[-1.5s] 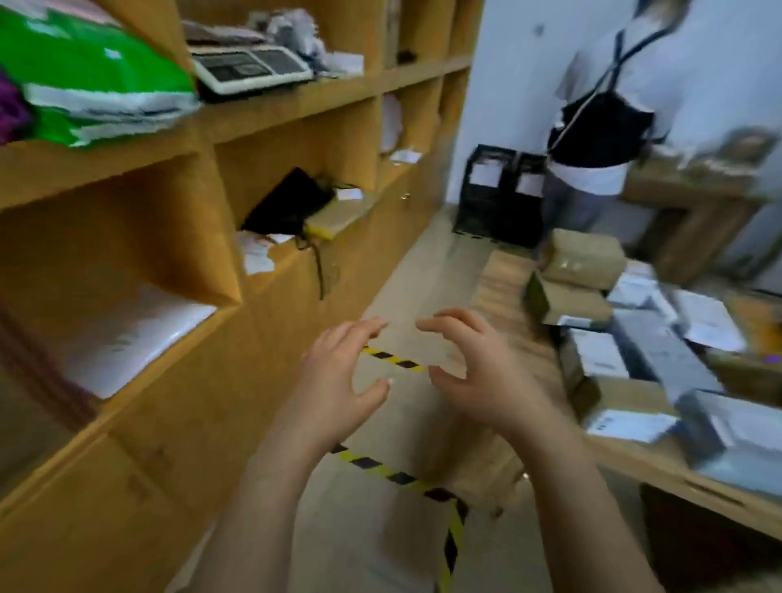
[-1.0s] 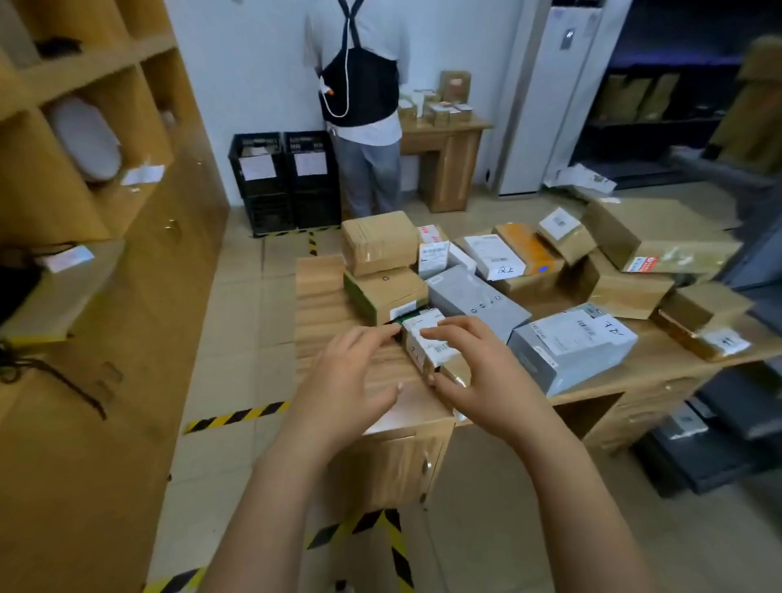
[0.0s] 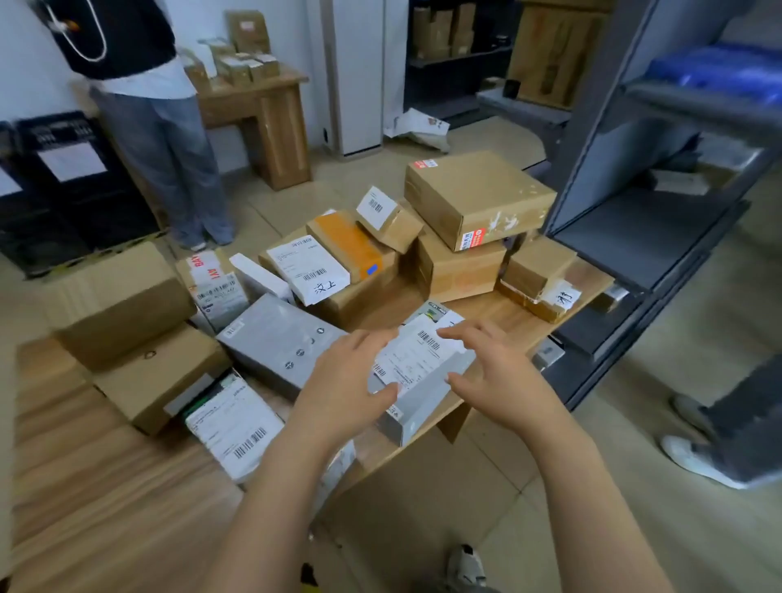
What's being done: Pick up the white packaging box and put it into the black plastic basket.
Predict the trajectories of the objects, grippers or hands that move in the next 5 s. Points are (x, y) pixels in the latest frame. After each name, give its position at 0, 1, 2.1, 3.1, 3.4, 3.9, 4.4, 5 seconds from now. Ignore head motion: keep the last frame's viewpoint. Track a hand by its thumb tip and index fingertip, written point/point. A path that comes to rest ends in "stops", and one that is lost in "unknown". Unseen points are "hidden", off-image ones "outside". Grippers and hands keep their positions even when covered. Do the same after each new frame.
gray-white packaging box with shipping label: (419, 367) (419, 367) (435, 358) (411, 264) (423, 151) (486, 3) (484, 24) (456, 80)
left hand: (398, 378)/(397, 326) (416, 319)/(392, 293) (528, 339)/(457, 350) (499, 301)/(449, 263) (514, 240)/(484, 163) (546, 170)/(572, 39) (537, 174)/(569, 43) (528, 192)/(544, 82)
right hand: (446, 373)/(435, 330) (426, 308)/(408, 290) (489, 338)/(453, 320) (496, 277)/(463, 226) (526, 218)/(512, 133) (572, 145)/(597, 31) (568, 145)/(595, 38) (546, 173)/(558, 76)

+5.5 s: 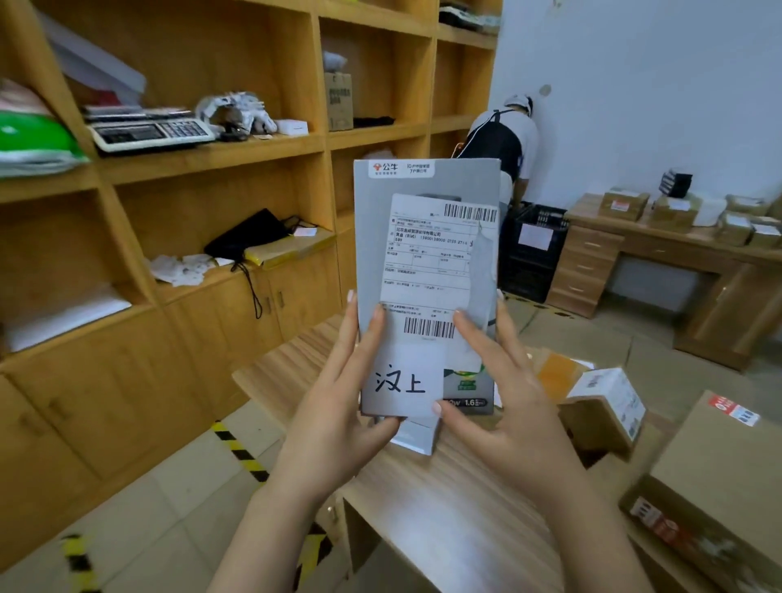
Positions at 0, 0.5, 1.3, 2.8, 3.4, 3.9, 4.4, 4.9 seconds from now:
gray-white packaging box with shipping label: (428, 287) (253, 293) (18, 317) outside outside outside outside outside
left hand: (410, 412)/(381, 306) (213, 389)/(165, 298) outside unknown
right hand: (435, 406)/(454, 317) (228, 382)/(223, 300) outside outside outside outside outside outside

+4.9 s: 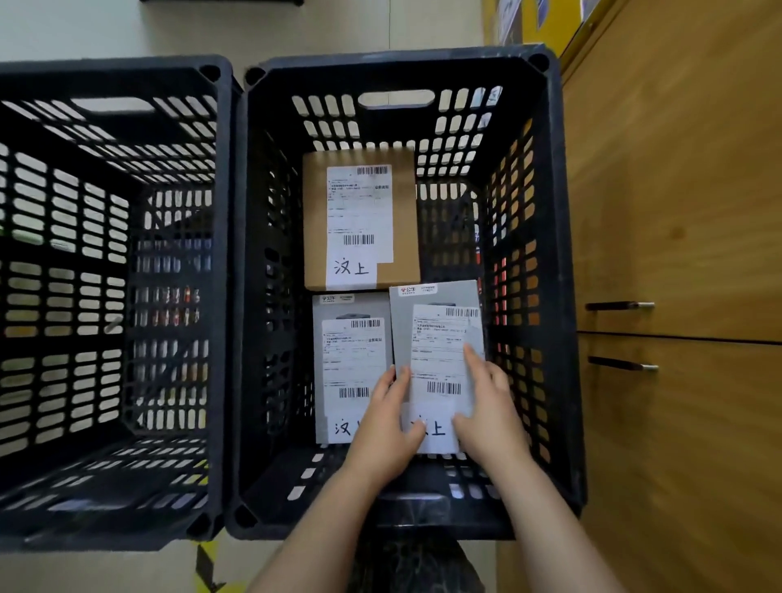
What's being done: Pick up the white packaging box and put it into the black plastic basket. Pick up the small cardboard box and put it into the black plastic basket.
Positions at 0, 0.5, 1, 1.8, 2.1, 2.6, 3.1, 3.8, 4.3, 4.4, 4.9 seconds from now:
left hand: (423, 418)/(406, 360) (406, 420)/(385, 359) (400, 387)/(392, 334) unknown
right hand: (463, 414)/(471, 343) (454, 420)/(455, 344) (429, 399)/(428, 345) unknown

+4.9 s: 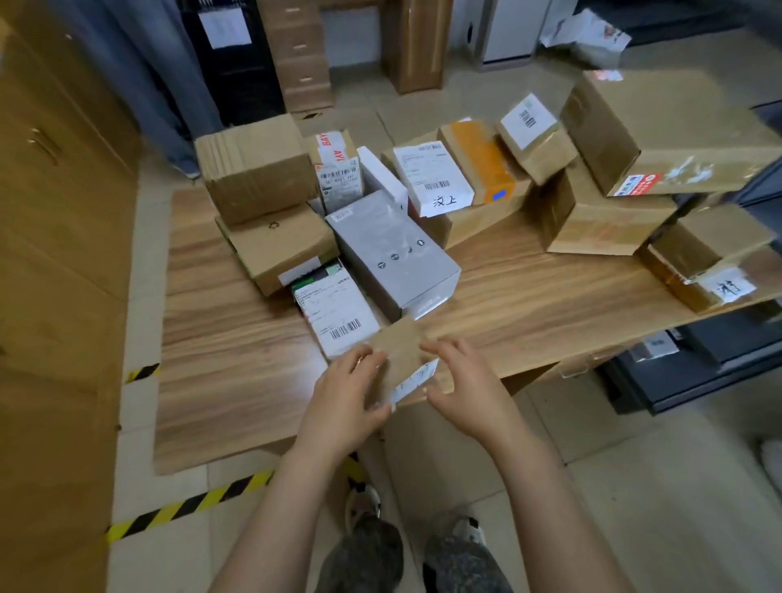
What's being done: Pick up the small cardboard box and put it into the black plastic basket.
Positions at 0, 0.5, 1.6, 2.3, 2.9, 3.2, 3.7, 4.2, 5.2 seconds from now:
small cardboard box with white label: (401, 361) (410, 361) (495, 311) (575, 66) (553, 62) (599, 67) (780, 86) outside outside
left hand: (393, 405)/(384, 351) (407, 389)/(405, 354) (491, 350)/(470, 281) (596, 180)/outside (573, 174)/(499, 26) (642, 184)/outside outside outside outside
right hand: (428, 386)/(420, 343) (442, 386)/(434, 344) (502, 359)/(523, 282) (610, 183)/(739, 19) (628, 183)/(715, 48) (668, 199)/outside outside outside unknown

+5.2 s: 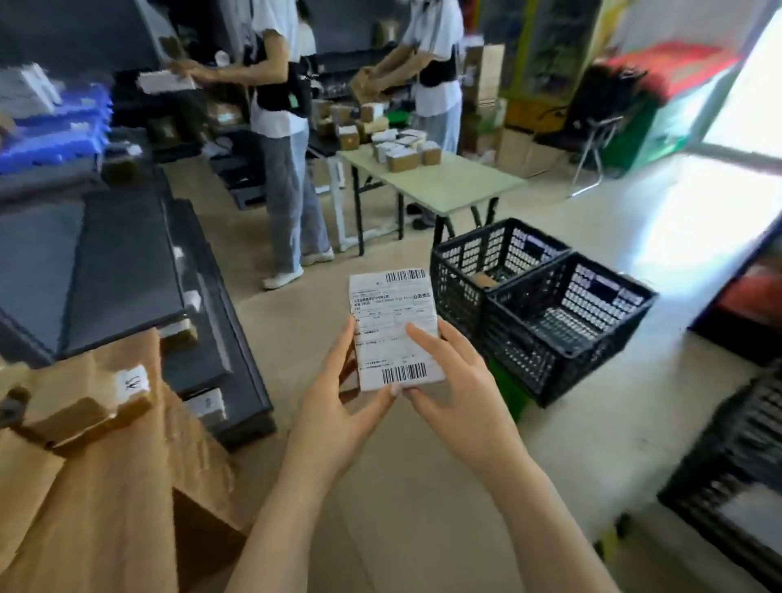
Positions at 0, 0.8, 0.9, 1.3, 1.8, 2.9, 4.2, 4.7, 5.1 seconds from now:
small cardboard box with white label: (395, 328) outside outside outside outside outside outside outside outside
left hand: (404, 383)/(349, 310) outside outside outside outside outside outside outside outside
right hand: (401, 387)/(407, 324) outside outside outside outside outside outside outside outside

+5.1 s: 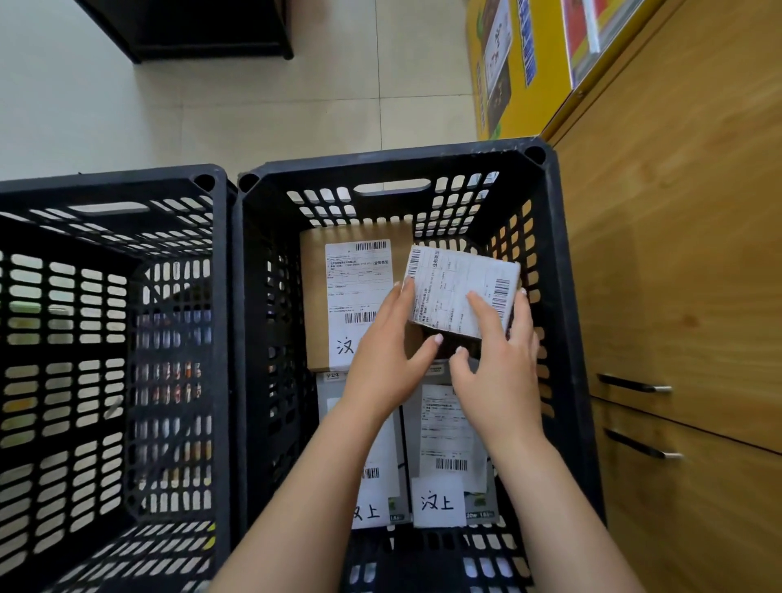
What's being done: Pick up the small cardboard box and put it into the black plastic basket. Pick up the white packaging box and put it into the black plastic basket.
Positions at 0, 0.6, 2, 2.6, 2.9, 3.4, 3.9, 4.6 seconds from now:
small cardboard box with white label: (461, 292) (434, 295) (445, 266) (443, 266) (443, 266) (443, 266) (443, 266) hidden
left hand: (440, 332)/(410, 274) (419, 305)/(391, 250) (433, 321)/(435, 291) (419, 307)/(412, 268) (407, 302)/(397, 262) (227, 390)/(185, 282) unknown
right hand: (460, 346)/(474, 289) (444, 340)/(482, 274) (452, 309)/(459, 274) (455, 319)/(459, 273) (440, 316)/(441, 265) (329, 363)/(306, 238) unknown

